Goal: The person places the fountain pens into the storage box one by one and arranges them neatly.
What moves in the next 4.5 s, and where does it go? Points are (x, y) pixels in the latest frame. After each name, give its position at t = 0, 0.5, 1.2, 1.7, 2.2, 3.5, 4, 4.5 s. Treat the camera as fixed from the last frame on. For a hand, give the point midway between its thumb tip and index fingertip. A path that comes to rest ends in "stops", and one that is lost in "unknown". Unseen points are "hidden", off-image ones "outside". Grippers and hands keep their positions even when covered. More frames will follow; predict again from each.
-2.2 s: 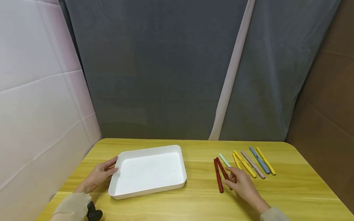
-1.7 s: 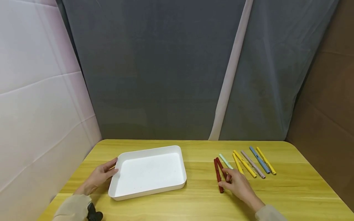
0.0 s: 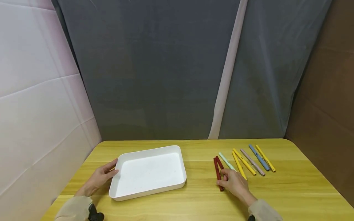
dark red fountain pen: (218, 174) (218, 174) (216, 174) (214, 174) (214, 174) (209, 169) (205, 162) (198, 156)
right hand: (209, 176) (208, 176) (208, 177) (207, 178) (206, 178) (203, 174) (198, 167) (190, 161)

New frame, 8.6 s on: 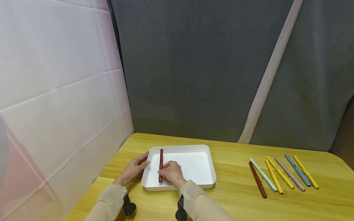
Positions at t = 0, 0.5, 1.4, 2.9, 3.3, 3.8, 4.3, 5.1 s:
dark red fountain pen: (161, 166) (157, 167) (154, 168) (152, 169) stops
right hand: (153, 170) (150, 172) (147, 171) (145, 171) (144, 171) (145, 169) (161, 158) (217, 152)

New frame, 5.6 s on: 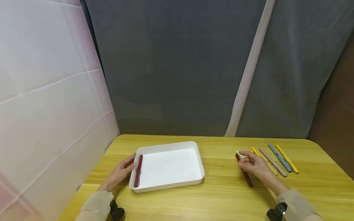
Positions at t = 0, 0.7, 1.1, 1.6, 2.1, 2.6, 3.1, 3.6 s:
dark red fountain pen: (244, 171) (244, 171) (244, 171) (244, 170) (241, 170) (241, 169) (241, 168) (233, 159)
right hand: (230, 156) (238, 170) (238, 172) (235, 174) (234, 175) (234, 176) (235, 174) (225, 165)

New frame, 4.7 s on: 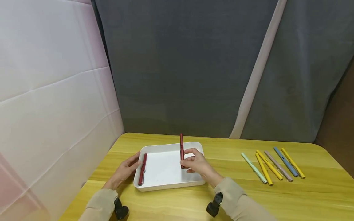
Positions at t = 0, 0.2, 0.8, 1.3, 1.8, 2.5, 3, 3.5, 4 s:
dark red fountain pen: (182, 151) (175, 153) (160, 159) (153, 163) (152, 165) (150, 167) stops
right hand: (175, 156) (167, 158) (152, 165) (146, 168) (144, 171) (142, 172) stops

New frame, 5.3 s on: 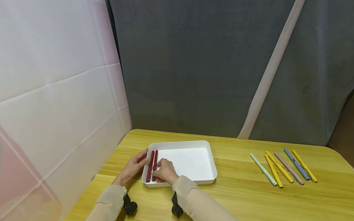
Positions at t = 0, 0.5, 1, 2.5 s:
right hand: (148, 170) (148, 169) (150, 166) (208, 153)

